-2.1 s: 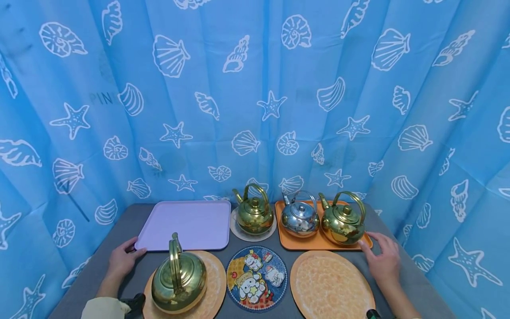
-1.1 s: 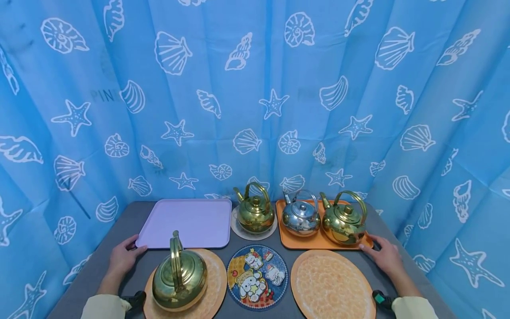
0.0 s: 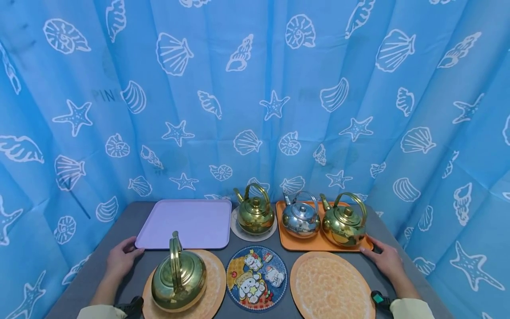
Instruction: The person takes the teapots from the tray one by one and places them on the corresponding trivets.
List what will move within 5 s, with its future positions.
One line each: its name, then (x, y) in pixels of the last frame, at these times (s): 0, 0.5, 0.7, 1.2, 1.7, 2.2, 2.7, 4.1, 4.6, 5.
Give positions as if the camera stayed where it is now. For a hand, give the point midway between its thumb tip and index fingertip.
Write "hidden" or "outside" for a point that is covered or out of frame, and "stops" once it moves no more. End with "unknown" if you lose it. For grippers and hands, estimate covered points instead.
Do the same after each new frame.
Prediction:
left hand: (142, 243) (141, 240) (141, 234) (144, 223) (149, 220) (162, 220) (182, 224) (269, 254) (275, 254) (277, 253)

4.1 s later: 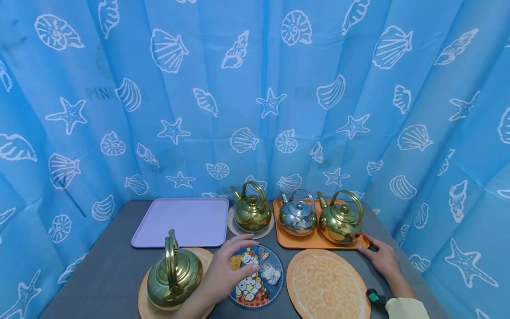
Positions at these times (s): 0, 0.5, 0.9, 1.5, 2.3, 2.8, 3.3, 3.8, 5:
left hand: (264, 253) (271, 253) (274, 251) (281, 244) (287, 238) stops
right hand: (367, 240) (367, 240) (367, 240) (367, 240) (367, 240) (370, 241) (372, 226) (369, 214) (362, 203)

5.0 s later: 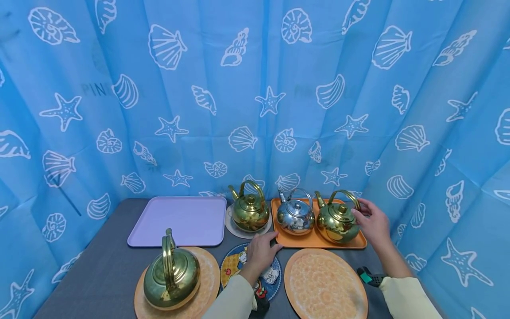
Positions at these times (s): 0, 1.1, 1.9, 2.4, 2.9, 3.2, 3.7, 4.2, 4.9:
gold teapot: (338, 222) (339, 225) (346, 230) (349, 238) (352, 248) (349, 254) (341, 261) (336, 264) (335, 265)
right hand: (360, 203) (359, 202) (369, 208) (375, 218) (379, 226) (378, 230) (367, 237) (360, 240) (358, 243)

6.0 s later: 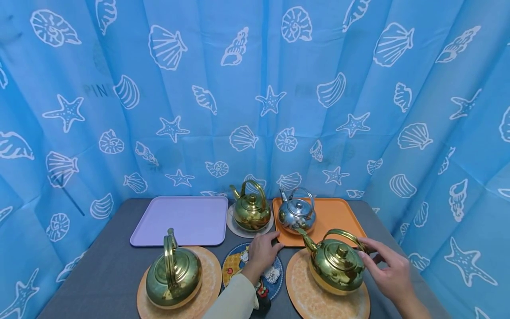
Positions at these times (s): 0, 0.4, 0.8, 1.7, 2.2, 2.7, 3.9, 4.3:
left hand: (287, 237) (287, 237) (287, 238) (287, 237) (287, 237) (287, 237) (287, 233) (292, 219)
right hand: (364, 244) (368, 240) (373, 231) (370, 227) (369, 234) (368, 240) stops

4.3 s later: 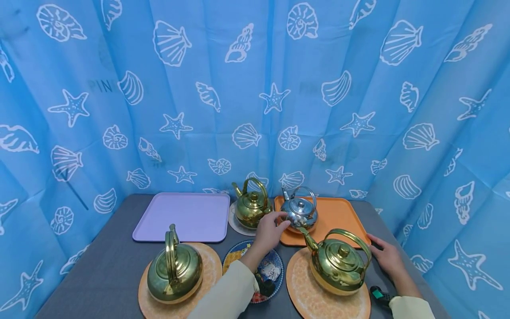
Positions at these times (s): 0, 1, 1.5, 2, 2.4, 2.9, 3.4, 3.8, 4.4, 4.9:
left hand: (294, 218) (314, 198) (318, 200) (311, 202) (308, 202) (306, 204) (305, 209) stops

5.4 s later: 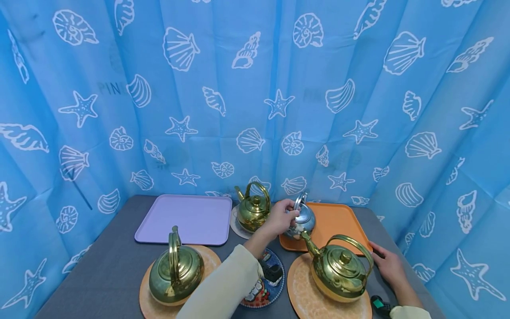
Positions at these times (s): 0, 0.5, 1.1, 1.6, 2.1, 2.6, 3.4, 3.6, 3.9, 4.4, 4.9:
silver teapot: (300, 219) (299, 214) (299, 209) (299, 208) (297, 216) (289, 226) (275, 251) (271, 255) (266, 260) (259, 267) (257, 267)
left hand: (304, 211) (303, 206) (301, 200) (301, 199) (296, 205) (286, 216) (271, 238) (267, 242) (262, 248) (255, 255) (253, 254)

